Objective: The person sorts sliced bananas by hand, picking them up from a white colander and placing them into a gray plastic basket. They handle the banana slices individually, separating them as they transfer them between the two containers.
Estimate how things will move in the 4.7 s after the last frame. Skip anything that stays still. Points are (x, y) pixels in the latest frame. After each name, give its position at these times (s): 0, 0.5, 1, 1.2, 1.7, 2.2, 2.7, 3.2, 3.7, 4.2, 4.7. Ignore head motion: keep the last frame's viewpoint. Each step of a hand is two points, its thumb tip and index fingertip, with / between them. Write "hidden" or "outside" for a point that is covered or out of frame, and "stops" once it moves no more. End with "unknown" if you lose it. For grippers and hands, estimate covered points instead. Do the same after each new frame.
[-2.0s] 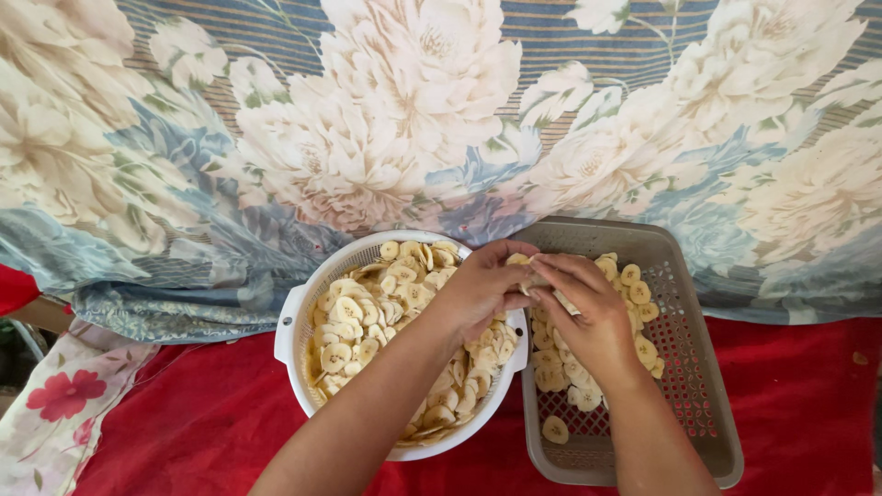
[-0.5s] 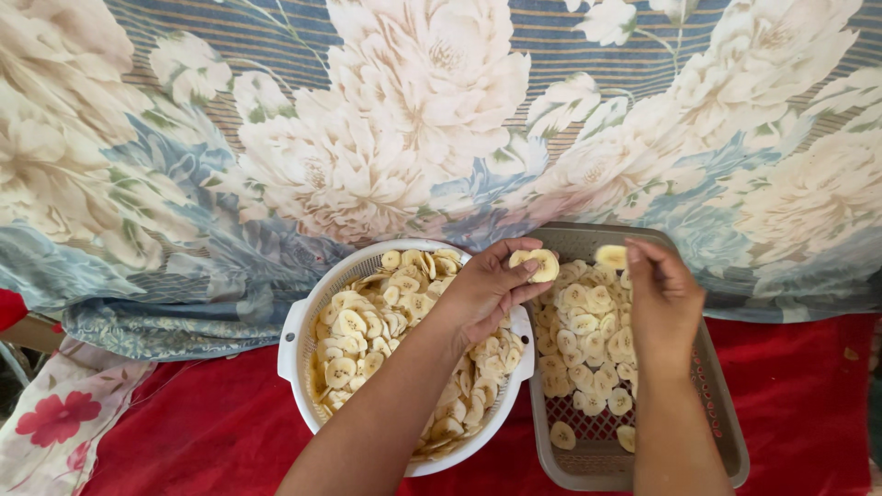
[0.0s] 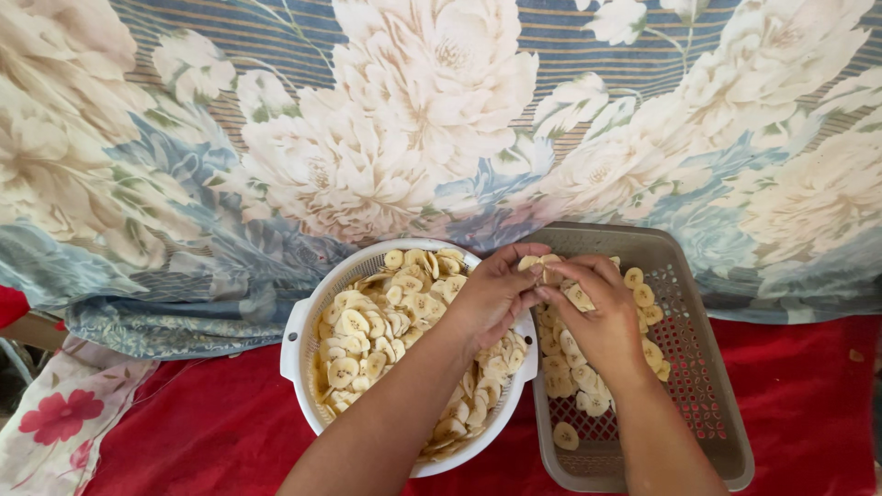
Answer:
left hand: (539, 267)/(550, 249) (545, 269)/(550, 254) (543, 264)/(549, 253) (540, 264)/(545, 252) (544, 270)/(544, 256) (545, 270)/(546, 256) (545, 272)/(543, 258) (528, 264)/(531, 251) (541, 275)/(541, 254) stops
right hand: (548, 293)/(552, 266) (568, 276)/(568, 269) (669, 245)/(679, 245) (583, 276)/(591, 257) (564, 280)/(566, 266) (586, 266)/(582, 260) (576, 273)/(580, 247) (612, 261)/(617, 250) (557, 283)/(555, 265) (584, 268)/(583, 260) (559, 292)/(559, 267)

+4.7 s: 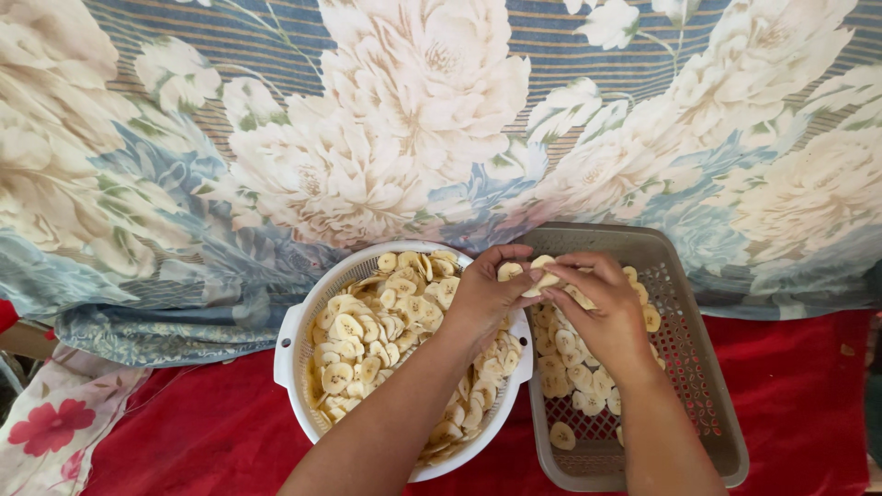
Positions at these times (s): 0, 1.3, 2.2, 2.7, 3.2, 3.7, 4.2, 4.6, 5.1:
bunch of banana slices: (531, 273) (532, 272) (512, 268) (517, 266) (541, 265) (546, 265) (548, 270) (536, 264) (545, 268)
left hand: (539, 274)/(533, 256) (536, 278)/(537, 241) (525, 260)/(534, 256) (507, 261)/(520, 241) (533, 270)/(541, 245) (540, 273)/(546, 241) (529, 266)/(545, 249) (524, 258)/(530, 242) (534, 268)/(540, 248)
right hand: (552, 292)/(552, 266) (617, 254)/(623, 244) (561, 287)/(562, 269) (606, 274)/(605, 278) (548, 293)/(548, 269) (551, 289)/(553, 268) (574, 274)/(573, 256) (611, 263)/(615, 250) (552, 285)/(551, 265)

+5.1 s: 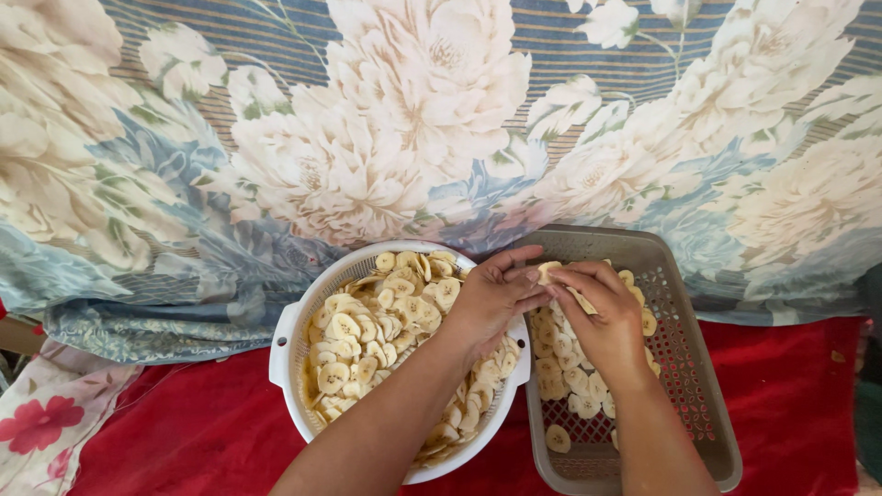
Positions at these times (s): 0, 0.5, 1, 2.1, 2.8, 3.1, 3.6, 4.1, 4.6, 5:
small stack of banana slices: hidden hidden hidden (540, 265) (550, 272) (538, 260) (553, 275) (552, 272) (548, 263) (566, 289)
left hand: (536, 271)/(542, 252) (536, 276)/(531, 254) (534, 274)/(544, 253) (532, 272)/(537, 270) (539, 286)/(543, 272) (522, 266)/(529, 261) (540, 276)/(549, 275) (544, 294)/(549, 273) (530, 272)/(534, 263) (551, 299)/(557, 290)
right hand: (553, 288)/(553, 268) (620, 264)/(618, 251) (578, 277)/(574, 262) (544, 294)/(546, 269) (563, 283)/(566, 261) (630, 261)/(627, 257) (554, 296)/(557, 264) (567, 292)/(566, 263) (663, 273)/(662, 266) (605, 289)/(604, 264)

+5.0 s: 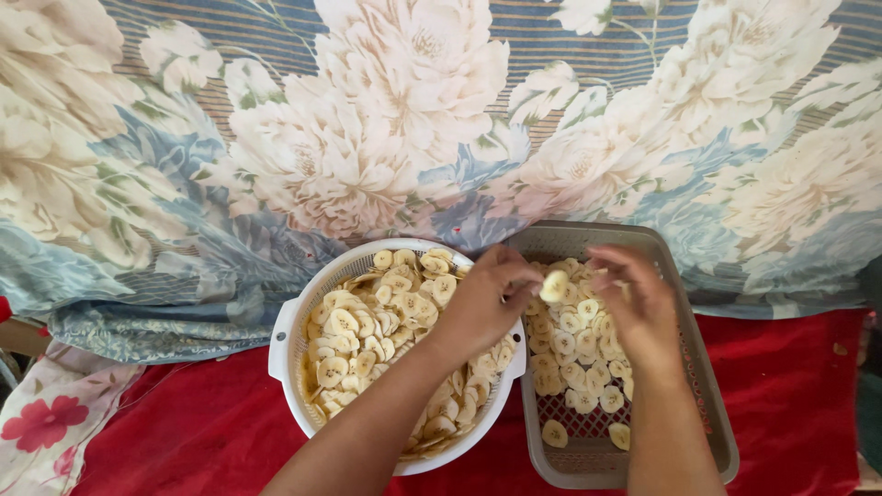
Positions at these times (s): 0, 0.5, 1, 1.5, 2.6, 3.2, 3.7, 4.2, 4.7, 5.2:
bunch of banana slices: hidden hidden (376, 261) (525, 276) (522, 279) (525, 288) (526, 302) stops
left hand: (539, 295)/(546, 286) (367, 265)/(373, 253) (373, 254)/(369, 242) (504, 258)/(527, 256) (512, 274)/(525, 260) (521, 278)/(535, 268) (524, 296)/(526, 285) (518, 287)/(525, 281) (523, 303)/(534, 275) (512, 303)/(529, 262)
right hand: (595, 286)/(593, 261) (629, 280)/(622, 275) (599, 278)/(596, 273) (531, 302)/(531, 275) (541, 290)/(536, 267) (560, 282)/(561, 264) (549, 298)/(545, 293) (587, 275)/(587, 265) (573, 278)/(568, 263) (585, 280)/(578, 270)

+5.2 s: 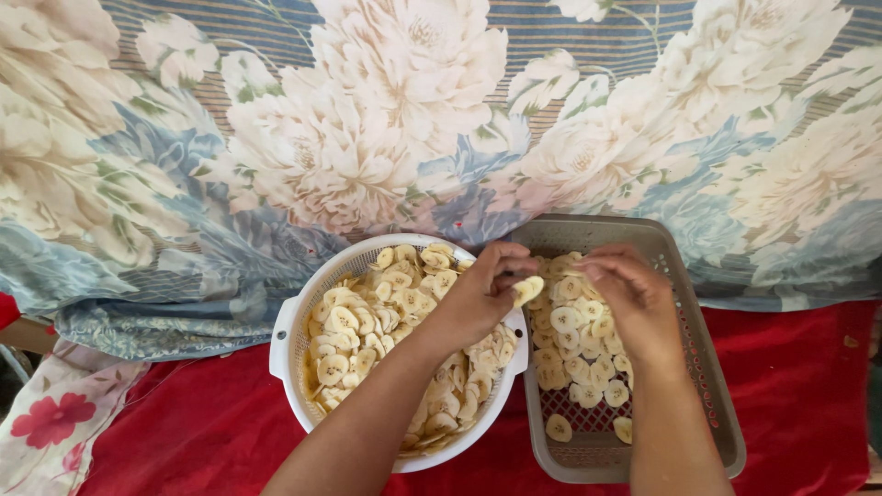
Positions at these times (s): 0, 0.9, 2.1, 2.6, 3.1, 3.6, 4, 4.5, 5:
large bunch of banana slices: hidden hidden (401, 264) (407, 267) (510, 246) (537, 263) (540, 269) (553, 282) (548, 295)
left hand: (512, 297)/(529, 256) (506, 288)/(522, 240) (400, 278)/(392, 254) (410, 290)/(407, 255) (495, 232)/(513, 234) (516, 242)/(544, 243) (515, 244)/(546, 241) (539, 268)/(556, 252) (549, 275)/(563, 272)
right hand: (587, 274)/(580, 263) (607, 256)/(606, 250) (622, 249)/(627, 240) (608, 251)/(612, 241) (539, 285)/(546, 256) (566, 265)/(564, 255) (564, 273)/(568, 251) (611, 251)/(608, 240) (560, 283)/(549, 254)

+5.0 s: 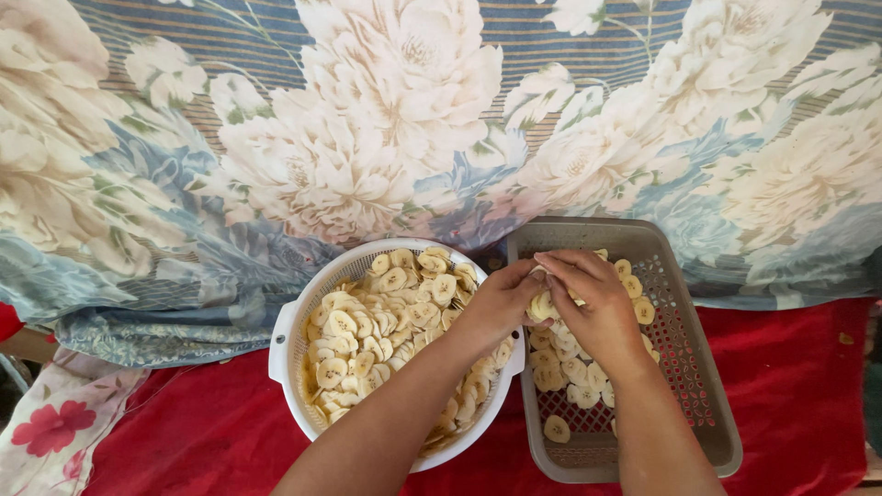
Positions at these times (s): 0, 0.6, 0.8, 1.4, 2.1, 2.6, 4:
large bunch of banana slices: (542, 296) (515, 247) (527, 250) (525, 257) (530, 263) (546, 271) (521, 257)
left hand: (542, 276)/(557, 273) (509, 251)/(520, 231) (533, 268)/(540, 247) (531, 274)/(533, 240) (536, 276)/(537, 247) (550, 282)/(554, 256) (532, 269)/(528, 243)
right hand: (552, 284)/(540, 255) (545, 285)/(542, 271) (540, 285)/(541, 262) (552, 278)/(546, 258) (602, 256)/(605, 243) (588, 263)/(592, 251) (566, 274)/(565, 259)

